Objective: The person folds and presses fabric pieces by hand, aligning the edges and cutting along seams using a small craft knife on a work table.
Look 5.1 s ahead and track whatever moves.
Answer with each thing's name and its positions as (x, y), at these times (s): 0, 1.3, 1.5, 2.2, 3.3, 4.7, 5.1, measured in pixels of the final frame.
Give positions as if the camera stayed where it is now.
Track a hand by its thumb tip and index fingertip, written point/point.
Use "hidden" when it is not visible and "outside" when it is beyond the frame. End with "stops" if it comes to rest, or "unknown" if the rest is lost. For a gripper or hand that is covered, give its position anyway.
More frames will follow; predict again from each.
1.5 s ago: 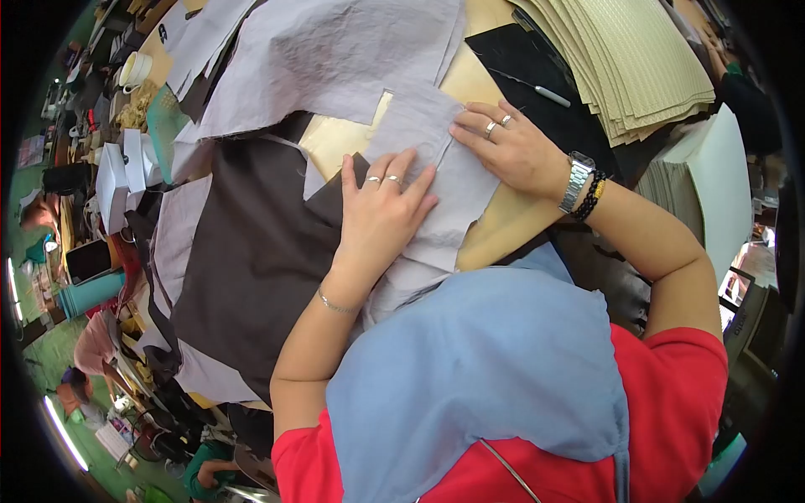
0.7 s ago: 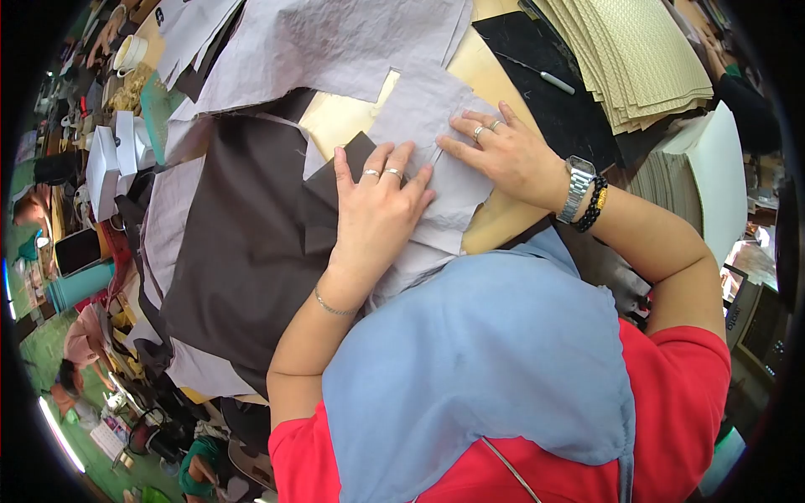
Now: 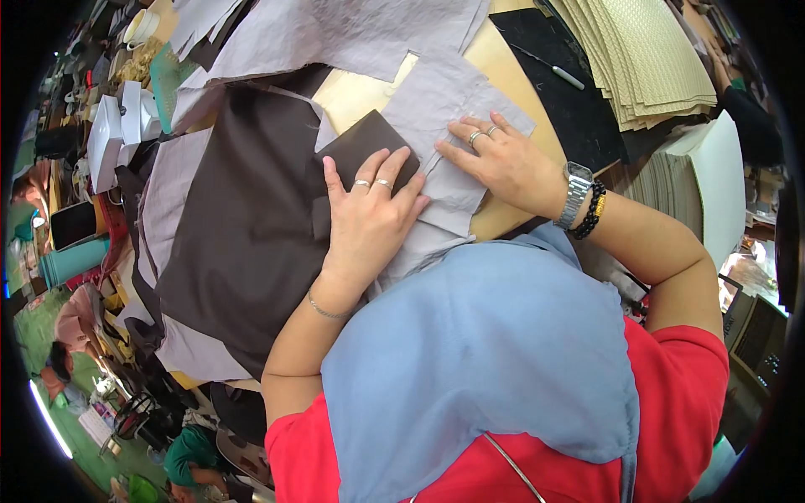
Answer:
brown and lilac sewn fabric piece: (296, 204) (285, 211) (284, 212) (284, 214) (291, 225) (292, 218) (295, 220)
left hand: (423, 199)/(419, 179) (417, 218)/(400, 154) (420, 219)/(402, 153) (420, 216)/(400, 153) (421, 222)/(403, 152) (411, 225)/(392, 153) (409, 227)/(386, 154)
right hand: (471, 167)/(443, 140) (454, 207)/(422, 184) (427, 198)/(421, 192) (422, 203)/(415, 201) (442, 169)/(450, 160) (427, 197)/(420, 191) (425, 200)/(414, 197)

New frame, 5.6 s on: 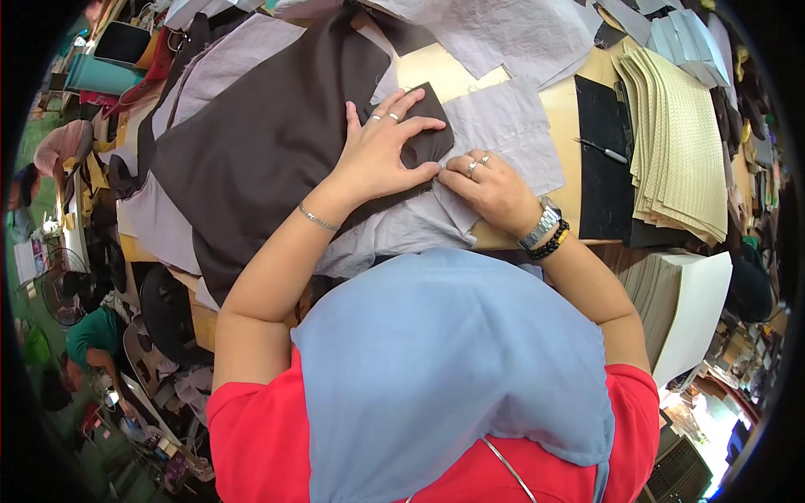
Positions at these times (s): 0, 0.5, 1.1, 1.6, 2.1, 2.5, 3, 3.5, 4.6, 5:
brown and lilac sewn fabric piece: (330, 141) (330, 142) (334, 147) (329, 153) (334, 151) (342, 144) (344, 145) (345, 142) (345, 151) (312, 157)
left hand: (430, 169)/(437, 128) (429, 164)/(426, 130) (435, 212)/(441, 181) (433, 209)/(436, 182) (433, 211)/(442, 178) (433, 206)/(445, 196) (426, 202)/(431, 198) (428, 201)/(432, 198) (414, 117)/(447, 106) (419, 158)/(408, 122)
right hand: (458, 188)/(441, 173) (465, 194)/(450, 182) (445, 170)/(448, 165) (449, 151)/(451, 146) (453, 154)/(455, 146) (469, 179)/(466, 166) (479, 182)/(459, 170) (474, 195)/(453, 177) (551, 135)/(541, 110) (429, 142)/(421, 120)

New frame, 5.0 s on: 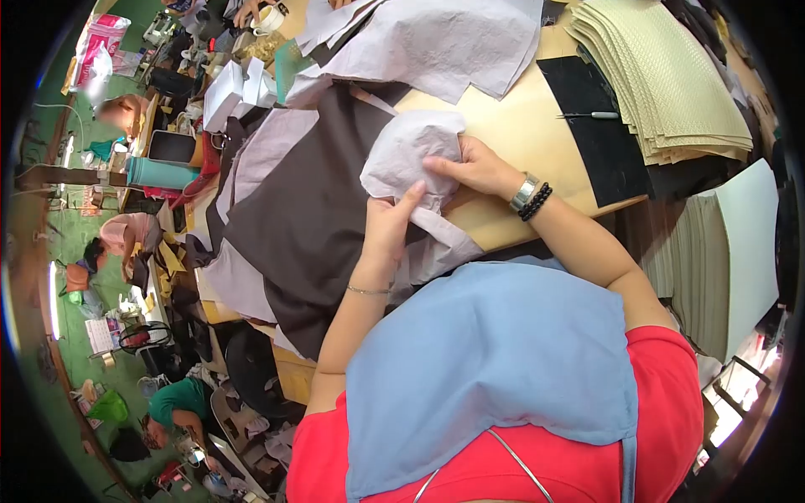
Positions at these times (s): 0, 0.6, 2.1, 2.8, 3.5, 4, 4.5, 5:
brown and lilac sewn fabric piece: (342, 204) (344, 204) (341, 208) (335, 216) (370, 205) (309, 276) (384, 216) (386, 219)
left hand: (421, 182)/(409, 158) (437, 209)/(414, 165) (442, 226)/(428, 192) (383, 195)/(406, 180) (409, 257)/(413, 242) (199, 213)/(211, 212) (438, 170)/(428, 155) (421, 211)/(431, 200)
right hand: (425, 167)/(418, 153) (443, 204)/(424, 178) (432, 202)/(422, 152) (479, 144)/(474, 122) (563, 78)/(548, 64) (547, 155)/(525, 121) (540, 113)/(538, 86) (468, 163)/(466, 156)

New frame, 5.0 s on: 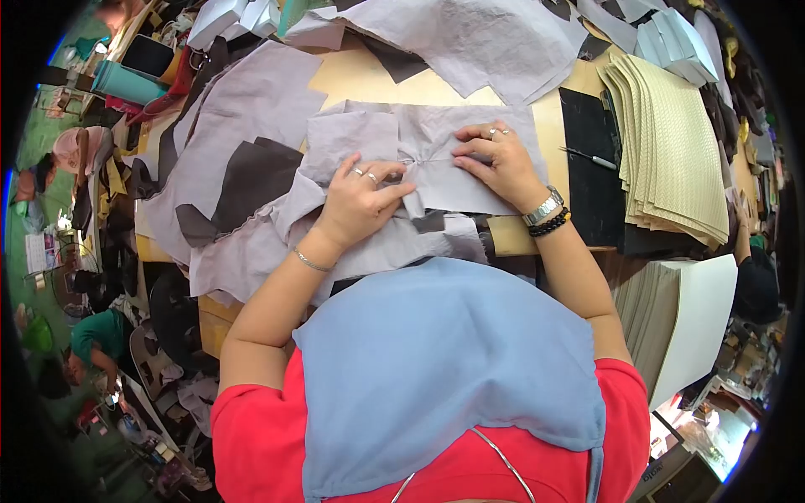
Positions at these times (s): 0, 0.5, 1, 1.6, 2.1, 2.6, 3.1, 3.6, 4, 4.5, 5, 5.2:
brown and lilac sewn fabric piece: (365, 201) (355, 203) (345, 194) (419, 194) (696, 160) (739, 194) (767, 205) (767, 205) (724, 178) (721, 182) (724, 158) (725, 145)
left hand: (394, 196)/(410, 188) (372, 199)/(374, 192) (283, 194)/(281, 169) (387, 217)/(384, 193) (390, 186)/(377, 148) (397, 196)/(390, 163) (421, 183)/(415, 183) (371, 180)/(369, 179) (376, 181)/(374, 179) (378, 182)/(375, 179) (380, 181)/(377, 177) (362, 174)/(356, 164)
right hand: (459, 162)/(460, 154) (473, 162)/(474, 152) (496, 156)/(495, 139) (405, 239)/(391, 178) (735, 210)/(749, 184) (707, 259)/(702, 238) (643, 268)/(631, 238) outside (688, 144)/(688, 124) (679, 166)/(680, 161) (716, 154)/(728, 165) (721, 161)/(735, 170)

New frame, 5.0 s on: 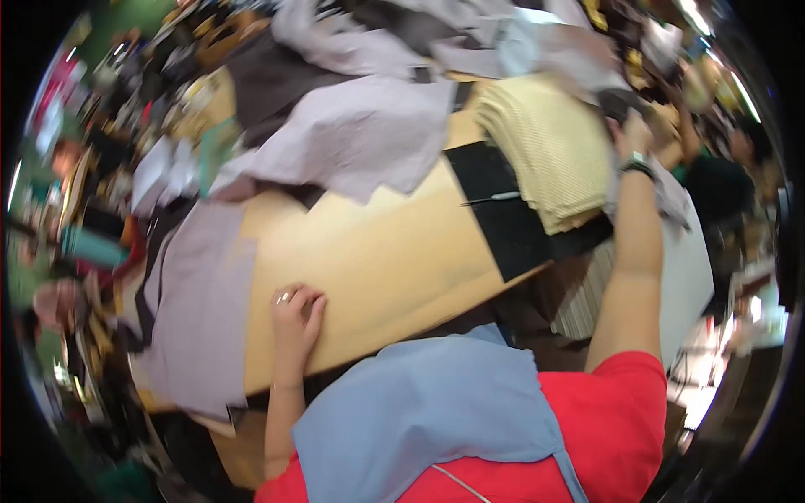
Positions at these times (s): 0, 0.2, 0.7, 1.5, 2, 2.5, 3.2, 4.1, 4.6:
brown and lilac sewn fabric piece: (616, 113) (615, 99) (608, 137) stops
brown and lilac sewn fabric piece: (191, 302) (191, 302) (207, 305) (253, 305) (310, 278) (281, 290) (244, 279) (257, 281) (246, 274)
small craft knife with pale handle: (493, 197) (493, 197) (492, 198) (355, 226) (444, 207) (466, 191) (346, 152) (426, 252) (404, 226)
left hand: (320, 300)/(316, 298) (304, 299)/(297, 293) (259, 297)/(257, 293) (263, 262)/(259, 260) (278, 315)/(264, 302) (217, 308)/(199, 293) (146, 322)/(138, 313) (335, 248)/(328, 229) (303, 244)/(306, 237)
right hand: (610, 114)/(626, 114) (620, 115)/(637, 112) (496, 203)/(490, 190) (343, 257)/(335, 221) (425, 194)/(427, 200) (441, 194)/(443, 191) (335, 160)/(334, 152) (425, 247)/(422, 245) (381, 244)/(375, 219)

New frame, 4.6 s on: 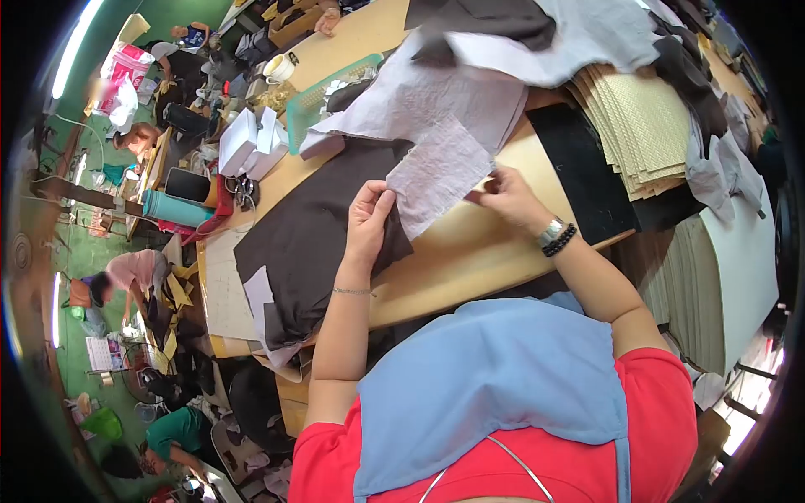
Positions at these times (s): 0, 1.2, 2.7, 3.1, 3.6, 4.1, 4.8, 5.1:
brown and lilac sewn fabric piece: (333, 226) (321, 248) (285, 237) (380, 245) (378, 248) (376, 246) stops
small craft knife with pale handle: (491, 182) (473, 195) hidden (540, 196) (544, 216) (462, 271) (465, 272) (466, 256)
left hand: (391, 193)/(394, 187) (321, 209)/(333, 196) (240, 212)/(219, 193) (465, 233)/(454, 207) (410, 234)/(399, 223) (431, 216)/(438, 197) (425, 270)/(422, 257) (426, 260)/(422, 256)
right hand: (468, 199)/(462, 175) (440, 219)/(447, 212) (376, 224)/(363, 213) (523, 206)/(534, 160) (533, 224)/(536, 174) (456, 270)/(442, 256) (457, 268)/(448, 263) (455, 257)/(453, 249)

